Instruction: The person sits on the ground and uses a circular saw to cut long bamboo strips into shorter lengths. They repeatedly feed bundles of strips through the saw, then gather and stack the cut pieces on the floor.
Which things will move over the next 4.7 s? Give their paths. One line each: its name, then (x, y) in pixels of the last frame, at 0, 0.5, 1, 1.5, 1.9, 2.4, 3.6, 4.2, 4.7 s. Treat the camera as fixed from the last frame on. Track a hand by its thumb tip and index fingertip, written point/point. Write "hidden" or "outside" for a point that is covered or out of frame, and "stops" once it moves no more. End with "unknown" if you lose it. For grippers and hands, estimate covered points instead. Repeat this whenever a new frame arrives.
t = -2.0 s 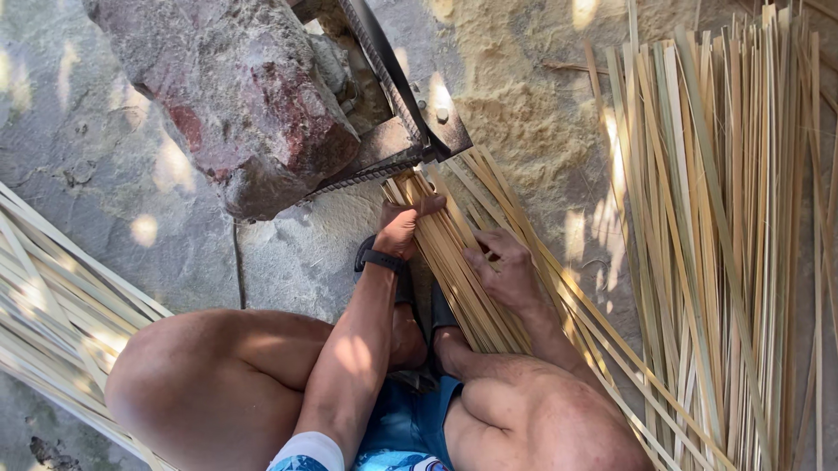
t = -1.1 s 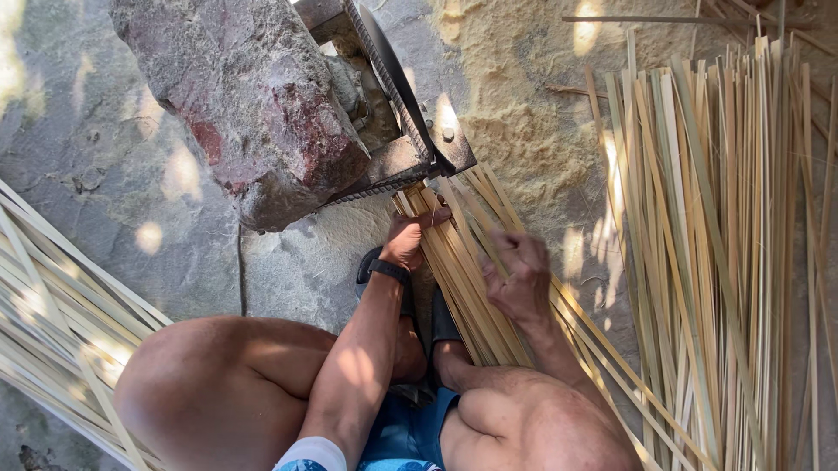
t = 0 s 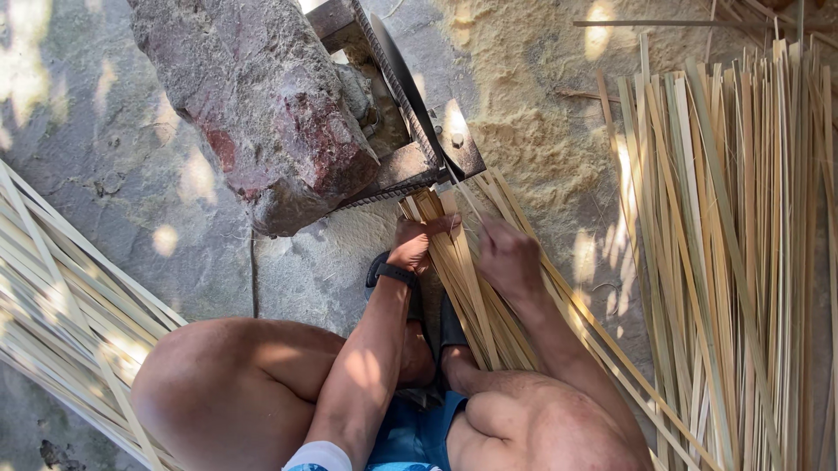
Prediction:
right hand: (478, 230)/(481, 208) (490, 248)/(489, 229) (469, 213)/(469, 193) (473, 251)/(474, 241) (469, 215)/(470, 196) (486, 261)/(488, 245) (478, 228)/(478, 212) (489, 249)/(489, 235) (488, 235)/(489, 224)

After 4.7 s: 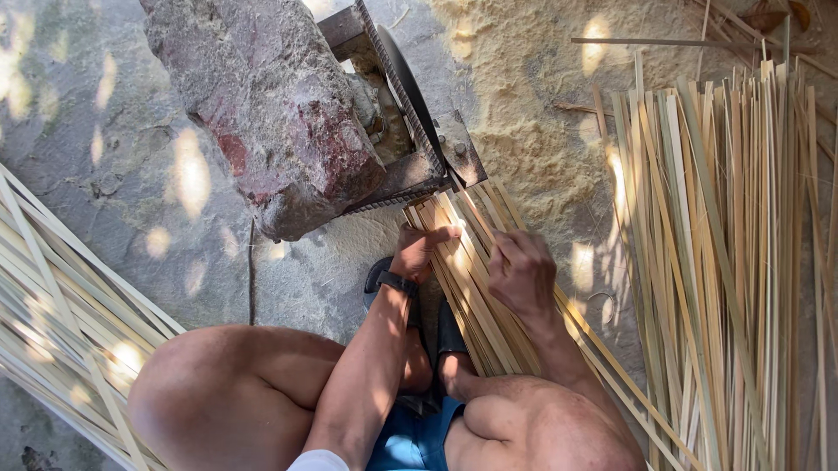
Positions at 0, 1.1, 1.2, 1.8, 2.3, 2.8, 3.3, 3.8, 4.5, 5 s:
left hand: (454, 231)/(452, 221) (457, 228)/(454, 218) (454, 226)/(452, 219) (452, 232)/(450, 223) (451, 231)/(455, 226) (453, 229)/(450, 223) (438, 235)/(441, 225) (439, 246)/(443, 229) (450, 229)/(449, 221) (451, 226)/(452, 223)
right hand: (490, 245)/(490, 234) (480, 269)/(481, 258) (489, 264)/(491, 252) (476, 232)/(474, 223) (499, 279)/(500, 272) (476, 236)/(475, 217) (509, 278)/(515, 279) (509, 305)/(508, 300) (496, 264)/(497, 243) (490, 254)/(489, 236)

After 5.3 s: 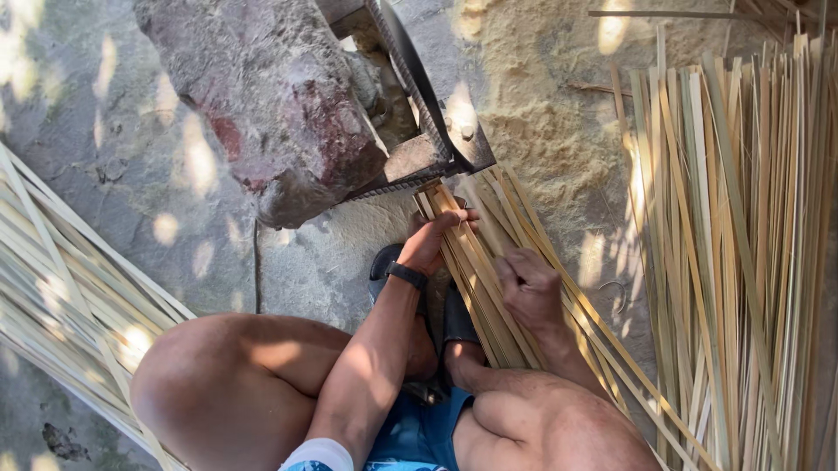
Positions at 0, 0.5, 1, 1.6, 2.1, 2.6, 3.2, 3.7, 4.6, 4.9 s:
bundle of bamboo strips: (481, 283) (479, 282) (473, 283) (479, 281) (498, 268) (496, 275) (495, 273) (491, 281) stops
left hand: (459, 213)/(467, 208) (461, 215)/(462, 209) (462, 209)/(460, 206) (443, 228)/(464, 219) (491, 199)/(497, 197) (481, 208)/(486, 198) (473, 210)/(480, 204) (474, 220)/(485, 219) (467, 215)/(474, 214) (476, 212)/(477, 206)
right hand: (504, 257)/(503, 246) (491, 225)/(491, 208) (496, 259)/(502, 240) (513, 226)/(510, 222) (504, 199)/(503, 192) (504, 218)/(502, 207) (504, 240)/(505, 224) (510, 239)/(512, 222) (495, 224)/(495, 209) (518, 248)/(519, 231)

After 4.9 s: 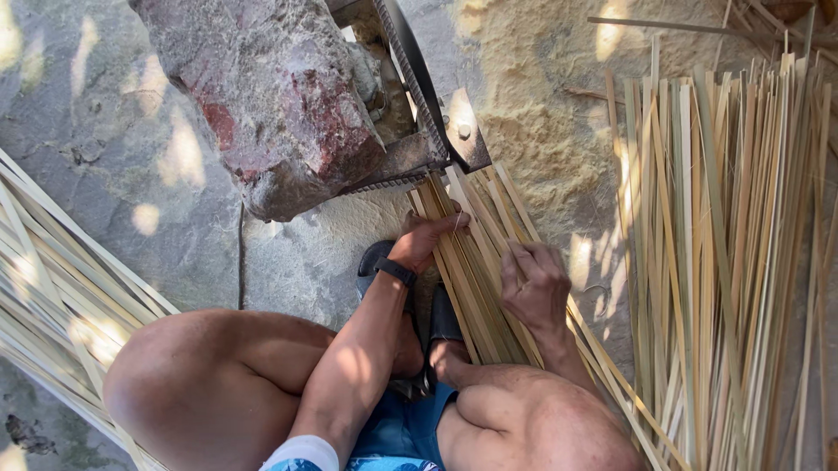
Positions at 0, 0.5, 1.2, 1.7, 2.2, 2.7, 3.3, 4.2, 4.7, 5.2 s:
left hand: (461, 215)/(462, 208) (461, 219)/(466, 213) (458, 222)/(463, 208) (469, 214)/(466, 211) (461, 228)/(461, 219) (487, 207)/(488, 207) (472, 222)/(482, 219) (463, 214)/(468, 219) (456, 221)/(465, 209) (462, 224)/(464, 217)
right hand: (501, 253)/(503, 236) (480, 220)/(482, 202) (487, 222)/(483, 199) (486, 268)/(494, 241) (479, 220)/(477, 199) (500, 250)/(500, 239) (495, 217)/(496, 204) (484, 220)/(485, 202) (484, 222)/(485, 201) (488, 253)/(490, 240)

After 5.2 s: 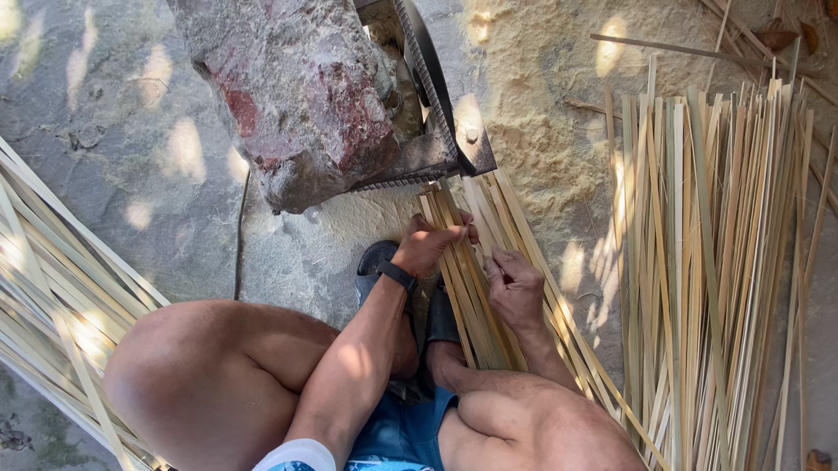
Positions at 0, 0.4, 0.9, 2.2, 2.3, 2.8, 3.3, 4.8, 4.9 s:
right hand: (489, 261)/(492, 248) (504, 251)/(506, 228) (484, 216)/(486, 194) (487, 236)/(488, 215) (485, 227)/(486, 206) (488, 281)/(500, 257) (490, 218)/(490, 199) (504, 274)/(506, 260) (503, 261)/(502, 248)

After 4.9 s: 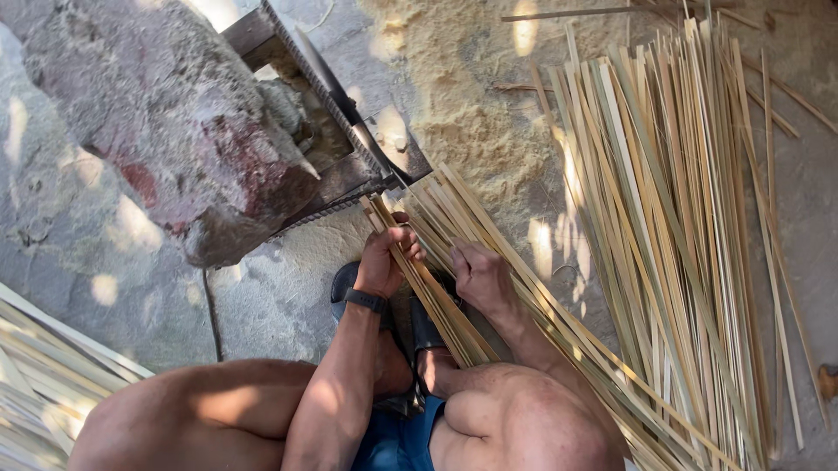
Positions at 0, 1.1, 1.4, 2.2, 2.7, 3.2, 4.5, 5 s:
left hand: (401, 231)/(407, 218) (413, 215)/(409, 214) (422, 229)/(423, 232) (415, 223)/(419, 216) (414, 227)/(418, 220) (419, 231)/(418, 215) (415, 220)/(416, 215) (417, 220)/(417, 216)
right hand: (453, 249)/(451, 238) (449, 236)/(444, 217) (448, 235)/(442, 218) (455, 254)/(458, 228) (424, 210)/(423, 206) (446, 235)/(443, 221) (444, 252)/(450, 237) (440, 226)/(439, 213)

